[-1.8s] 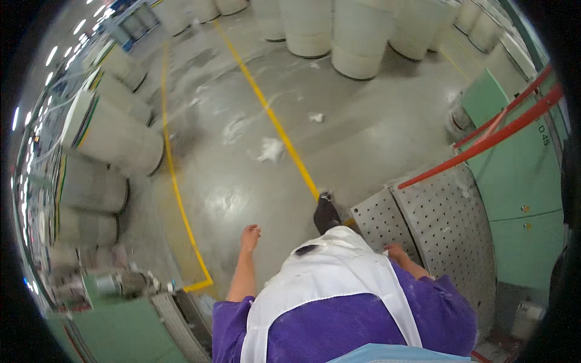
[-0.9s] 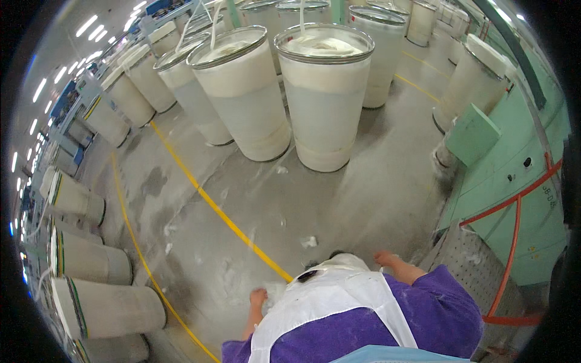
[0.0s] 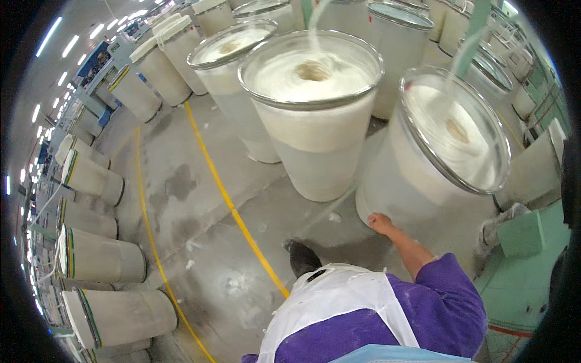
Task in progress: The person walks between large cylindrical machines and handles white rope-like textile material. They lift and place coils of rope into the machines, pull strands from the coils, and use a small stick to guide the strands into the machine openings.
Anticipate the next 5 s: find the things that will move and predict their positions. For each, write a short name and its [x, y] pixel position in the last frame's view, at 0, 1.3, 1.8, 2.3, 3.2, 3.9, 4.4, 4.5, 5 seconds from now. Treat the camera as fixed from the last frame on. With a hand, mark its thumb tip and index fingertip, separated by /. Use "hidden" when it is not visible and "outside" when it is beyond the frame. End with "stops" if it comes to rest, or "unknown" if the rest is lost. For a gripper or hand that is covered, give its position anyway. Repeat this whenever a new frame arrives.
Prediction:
plain can heaped with coiled white sliver: [184, 54] [184, 54] [184, 54] [184, 54] [184, 54] [188, 39] [191, 40] [190, 40] [184, 50]
plain can heaped with coiled white sliver: [162, 73] [162, 73] [162, 73] [162, 73] [162, 73] [162, 73] [169, 68] [171, 66] [174, 65]
left hand: [286, 306]/[286, 306] [205, 202]/[207, 206] [195, 167]/[194, 169] [186, 127]/[188, 129] [167, 123]/[168, 125] [149, 92]/[149, 94] [140, 62]/[140, 61] stops
right hand: [368, 225]/[368, 222] [195, 70]/[195, 64] [223, 35]/[225, 29] [216, 42]/[220, 36] [174, 45]/[174, 42] [180, 38]/[182, 35] [180, 44]/[183, 40] [175, 47]/[179, 43] [151, 61]/[154, 57]

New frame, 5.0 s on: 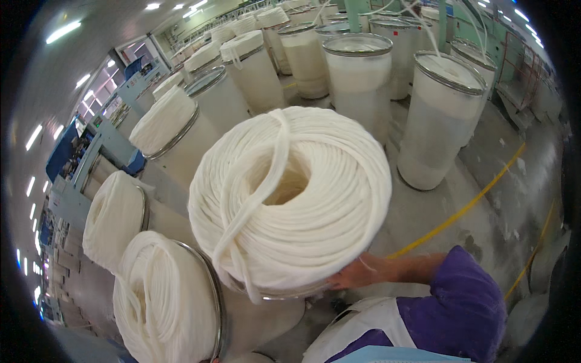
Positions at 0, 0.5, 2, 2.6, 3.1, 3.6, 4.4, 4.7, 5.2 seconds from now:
plain can heaped with coiled white sliver: [290, 201] [365, 216] [513, 222] [530, 252] [528, 280] [521, 327] [508, 304] [509, 276] [495, 226]
left hand: [213, 359]/[208, 362] [254, 327]/[248, 335] unknown
right hand: [333, 285]/[323, 270] [434, 300]/[427, 288] [522, 274]/[526, 268] [539, 263]/[542, 258] [535, 269]/[540, 269] [538, 277]/[540, 277] [468, 347]/[476, 340] [485, 339]/[491, 335] [497, 284]/[500, 281]

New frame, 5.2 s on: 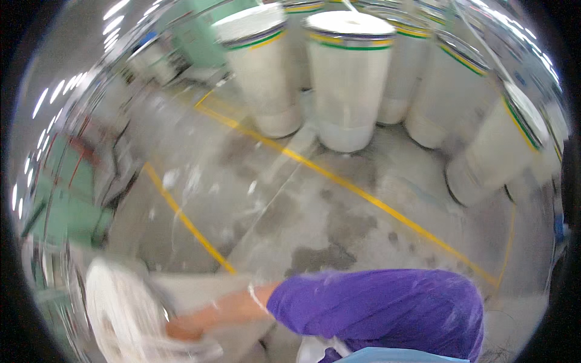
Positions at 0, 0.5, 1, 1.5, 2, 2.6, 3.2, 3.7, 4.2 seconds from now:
empty can with navy, yellow and green bands: [447, 91] [447, 91] [447, 91] [447, 91] [447, 91] [454, 83] [475, 85] [495, 84] [495, 84]
empty can with yellow and green bands: [401, 73] [401, 73] [401, 73] [401, 73] [401, 73] [401, 73] [401, 73] [418, 44] [440, 46]
left hand: [162, 346]/[169, 344] [263, 177]/[262, 182] [310, 133]/[308, 137] [366, 96]/[365, 97] [426, 64]/[425, 60] [441, 51]/[446, 50] [444, 46]/[448, 38] [426, 36]/[426, 32] [443, 69]/[445, 68]
right hand: [187, 345]/[183, 339] [372, 211]/[370, 208] [391, 188]/[390, 185] [416, 138]/[417, 137] [456, 78]/[459, 72] [459, 60]/[464, 59] [470, 62]/[472, 60] [444, 79]/[445, 75] [448, 72]/[447, 69]

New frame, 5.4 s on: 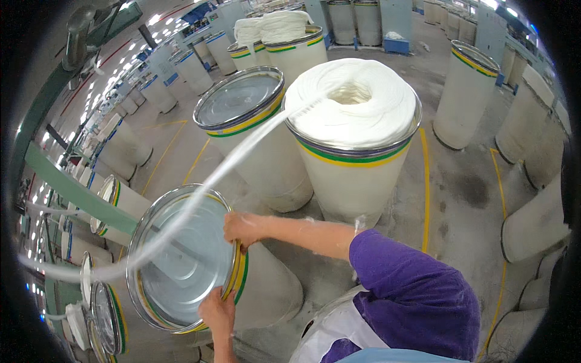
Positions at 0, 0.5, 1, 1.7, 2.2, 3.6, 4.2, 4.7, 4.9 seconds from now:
empty can with navy, yellow and green bands: [252, 134] [252, 134] [252, 134] [252, 134] [252, 134] [252, 134] [248, 108] [243, 103] [241, 107]
empty can with yellow and green bands: [207, 263] [198, 273] [193, 281] [218, 269] [213, 223] [172, 148] [171, 122] [175, 105] [177, 100]
left hand: [233, 294]/[221, 293] [216, 353]/[212, 343] [195, 348]/[183, 343] [182, 341]/[178, 335] [185, 280]/[176, 270] [169, 165]/[161, 162] [164, 137]/[159, 134] [166, 118]/[161, 117] [167, 114]/[162, 111]
right hand: [246, 252]/[237, 241] [251, 315]/[243, 309] [230, 297]/[220, 287] [257, 335]/[252, 333] [214, 281]/[209, 277] [187, 148]/[182, 143] [222, 113]/[226, 104] [213, 100]/[219, 95] [216, 94]/[222, 91]

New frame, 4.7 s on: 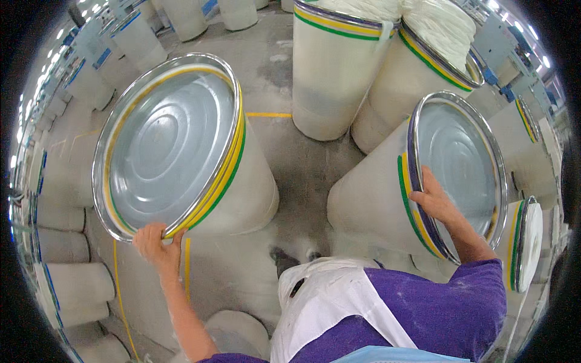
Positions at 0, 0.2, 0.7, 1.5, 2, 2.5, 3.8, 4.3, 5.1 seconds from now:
empty can with navy, yellow and green bands: [427, 181] [414, 184] [399, 194] [367, 182] [358, 255] [362, 286] [335, 234] [291, 231] [234, 74]
empty can with yellow and green bands: [186, 154] [173, 125] [180, 64] [199, 46] [213, 42] [218, 44] [193, 36] stops
left hand: [185, 228]/[165, 230] [164, 193]/[146, 189] [149, 100]/[137, 95] [157, 54]/[150, 54] [183, 31]/[172, 31] [199, 27]/[188, 25] [236, 86]/[246, 70] [204, 197]/[209, 190] [186, 125]/[189, 112]
right hand: [415, 196]/[413, 174] [394, 160]/[396, 146] [381, 122]/[387, 118] [374, 96]/[383, 99] [411, 158]/[407, 173] [425, 195]/[417, 208] [269, 242]/[294, 228] [218, 298]/[229, 287] [254, 139]/[252, 124]

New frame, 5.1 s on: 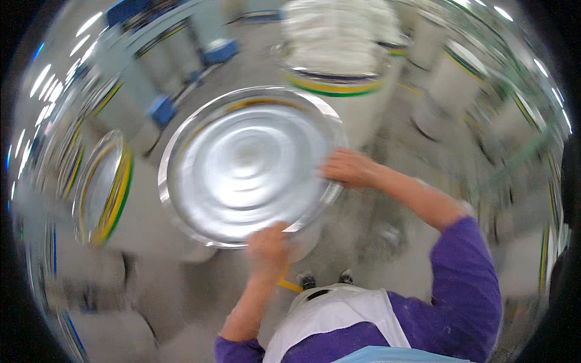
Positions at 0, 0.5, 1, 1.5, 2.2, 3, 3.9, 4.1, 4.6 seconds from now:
empty can with navy, yellow and green bands: [252, 171] [220, 159] [275, 135] [275, 135] hidden hidden hidden hidden hidden
left hand: [293, 248]/[282, 234] [184, 160]/[174, 149] [334, 234]/[333, 229] [343, 208]/[337, 207] [402, 130]/[398, 131] [392, 97]/[388, 99] [395, 68]/[393, 70] [398, 56]/[396, 56] [431, 50]/[430, 51]
right hand: [340, 182]/[329, 175] [378, 205]/[380, 192] [551, 238]/[548, 220] [544, 139]/[538, 131] [501, 65]/[498, 63] [446, 19]/[444, 19] [435, 10]/[435, 8] [443, 15]/[442, 11] [464, 33]/[465, 34]

